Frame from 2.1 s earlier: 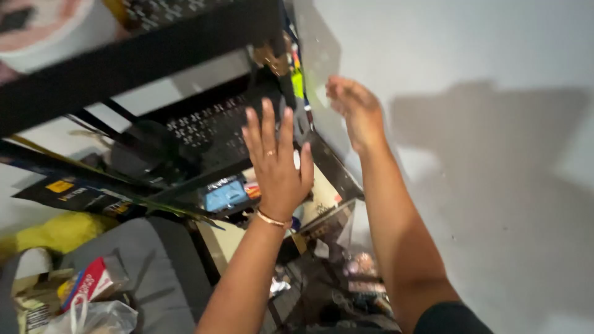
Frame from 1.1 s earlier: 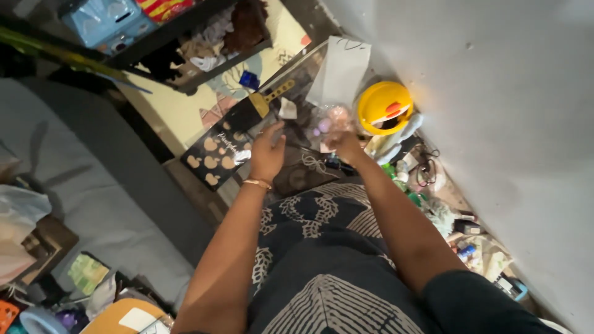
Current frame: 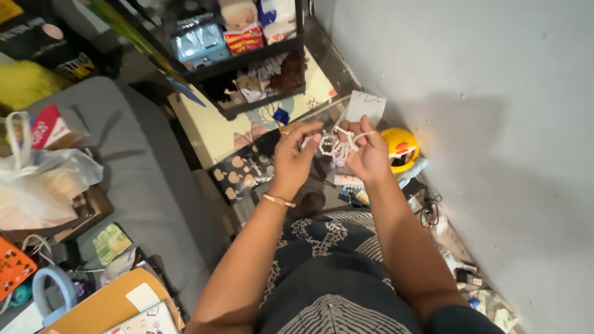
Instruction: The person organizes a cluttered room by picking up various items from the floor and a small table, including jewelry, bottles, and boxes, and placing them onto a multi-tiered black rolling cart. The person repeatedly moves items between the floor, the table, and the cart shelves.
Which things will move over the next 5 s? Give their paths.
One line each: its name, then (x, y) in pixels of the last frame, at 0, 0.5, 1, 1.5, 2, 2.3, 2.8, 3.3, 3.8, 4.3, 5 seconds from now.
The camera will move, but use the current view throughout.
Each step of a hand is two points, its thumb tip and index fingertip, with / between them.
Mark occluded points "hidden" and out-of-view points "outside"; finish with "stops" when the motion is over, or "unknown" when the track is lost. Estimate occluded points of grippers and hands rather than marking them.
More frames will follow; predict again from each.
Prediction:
white pearl bead strap: (338, 144) (352, 231) outside outside outside outside outside outside outside hidden hidden
left hand: (318, 137)/(318, 125) (323, 214)/(330, 189) unknown
right hand: (367, 117)/(364, 144) (377, 151)/(367, 185) outside outside outside/(213, 295) (363, 214)/(303, 142) outside outside outside outside (353, 127)/(348, 126)

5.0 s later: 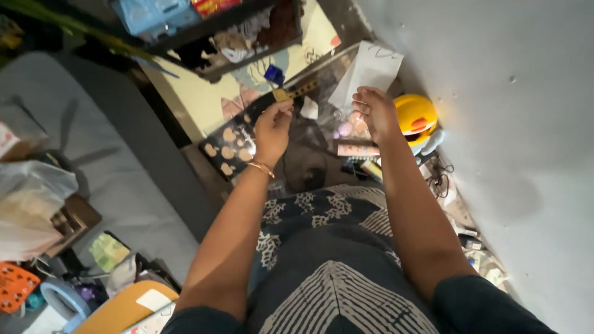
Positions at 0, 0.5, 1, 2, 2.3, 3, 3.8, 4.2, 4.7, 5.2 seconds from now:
blue flower bead keychain: (353, 164) (353, 164) (356, 158) (321, 161) (339, 180) outside hidden hidden hidden hidden
left hand: (288, 114)/(289, 104) (257, 144)/(259, 138) (258, 158)/(260, 151) (300, 156)/(315, 155) (321, 172)/(325, 166) (376, 166)/(343, 164) unknown
right hand: (365, 92)/(360, 90) (374, 128)/(368, 126) (363, 165)/(362, 164) (365, 142)/(341, 133) (386, 151)/(360, 134) (370, 153)/(342, 138) unknown

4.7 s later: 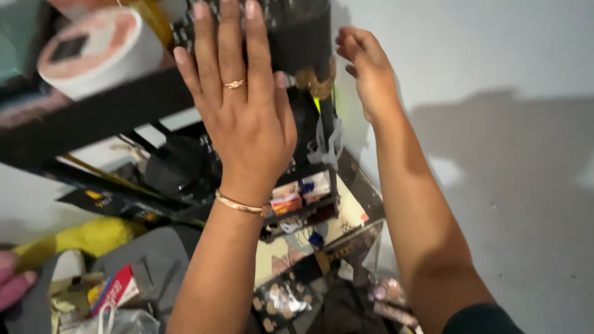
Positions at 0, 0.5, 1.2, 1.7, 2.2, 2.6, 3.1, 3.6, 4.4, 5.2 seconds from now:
thin black cord necklace: hidden hidden (332, 271) (323, 275) (298, 278) (255, 284) (33, 315) outside outside hidden
left hand: (274, 75)/(253, 16) (310, 220)/(302, 194) (303, 298)/(300, 289) (314, 294)/(312, 286) (304, 297)/(318, 301) (241, 272)/(247, 264) outside/(31, 281) outside (30, 118)/(30, 102) (276, 266)/(273, 258)
right hand: (350, 42)/(342, 35) (361, 191)/(360, 188) (348, 281)/(342, 278) (334, 267)/(333, 275) (343, 218)/(333, 218) (212, 312)/(221, 281) (155, 163)/(186, 160) outside outside (306, 247)/(305, 246)

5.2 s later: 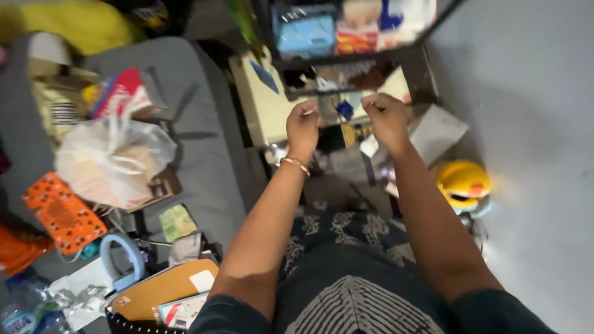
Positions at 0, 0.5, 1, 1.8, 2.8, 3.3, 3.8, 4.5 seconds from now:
small clear plastic jar: (321, 196) (321, 196) (318, 177) (319, 173) (415, 222) (365, 197) (318, 191) hidden
clear plastic swab bag: hidden hidden hidden hidden (435, 277) (446, 234) (362, 202) (345, 226)
bunch of cotton swabs: hidden hidden hidden hidden hidden (443, 230) (360, 198) hidden
left hand: (315, 112)/(314, 103) (321, 166)/(317, 164) (331, 177)/(316, 173) (322, 171)/(320, 179) (423, 221)/(414, 228) (370, 199)/(366, 206) (322, 186)/(309, 187) (342, 220)/(341, 212)
right hand: (366, 103)/(364, 100) (364, 171)/(368, 170) (357, 172)/(360, 168) (359, 174)/(362, 169) (452, 257)/(452, 247) (464, 240)/(465, 235) (374, 201)/(371, 197) (345, 231)/(345, 226)

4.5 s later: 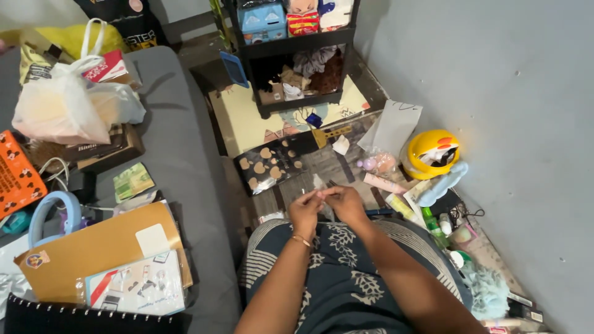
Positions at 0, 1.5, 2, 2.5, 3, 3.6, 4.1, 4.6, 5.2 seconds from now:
small clear plastic jar: hidden hidden hidden hidden hidden (302, 184) (302, 184) (302, 184) (293, 202)
clear plastic swab bag: (322, 192) (321, 171) (325, 176) (317, 167) (320, 171) (326, 176) (331, 181) (277, 162) (285, 185)
bunch of cotton swabs: hidden (321, 171) (323, 176) (317, 165) (313, 170) (326, 174) (331, 171) (325, 166) (299, 194)
left hand: (319, 192)/(318, 190) (321, 180)/(322, 180) (309, 180)/(309, 182) (310, 171)/(305, 166) (312, 172)/(315, 169) (324, 186)/(329, 182) (325, 179)/(329, 179) (263, 176)/(264, 173) (277, 196)/(280, 193)
right hand: (322, 196)/(323, 195) (328, 174)/(328, 167) (343, 166)/(340, 164) (328, 174)/(325, 159) (330, 173)/(328, 162) (326, 185)/(328, 163) (331, 180)/(329, 169) (331, 175)/(329, 173) (307, 196)/(309, 195)

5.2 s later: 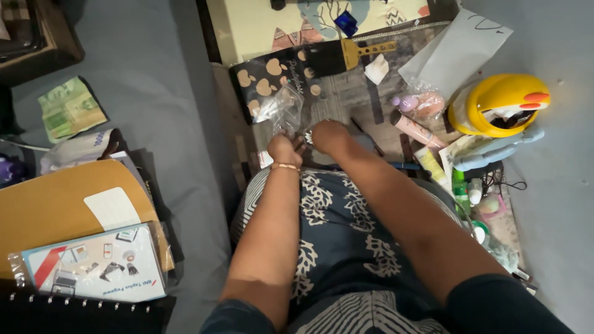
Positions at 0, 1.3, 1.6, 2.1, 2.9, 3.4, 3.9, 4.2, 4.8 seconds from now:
small clear plastic jar: (300, 144) (296, 144) (322, 151) (427, 183) (457, 277) (465, 302) (442, 301) (432, 255) outside
bunch of cotton swabs: (309, 136) (297, 141) (318, 147) (437, 184) (480, 321) outside (547, 227) outside hidden
green jar lid: (482, 229) (482, 229) (482, 229) (549, 265) outside outside outside outside hidden
light blue wavy headband: (498, 149) (482, 175) (488, 195) (488, 195) (488, 195) (488, 195) (488, 195) (488, 195) hidden
left hand: (281, 133)/(285, 129) (309, 154)/(288, 134) (330, 157)/(314, 132) (442, 205)/(442, 165) outside/(501, 283) outside/(519, 318) outside/(462, 277) (455, 314)/(436, 220) unknown
right hand: (319, 143)/(321, 140) (470, 194)/(464, 189) (473, 233)/(470, 228) (523, 251)/(530, 246) (505, 329)/(545, 308) outside/(585, 331) outside outside/(496, 270) unknown

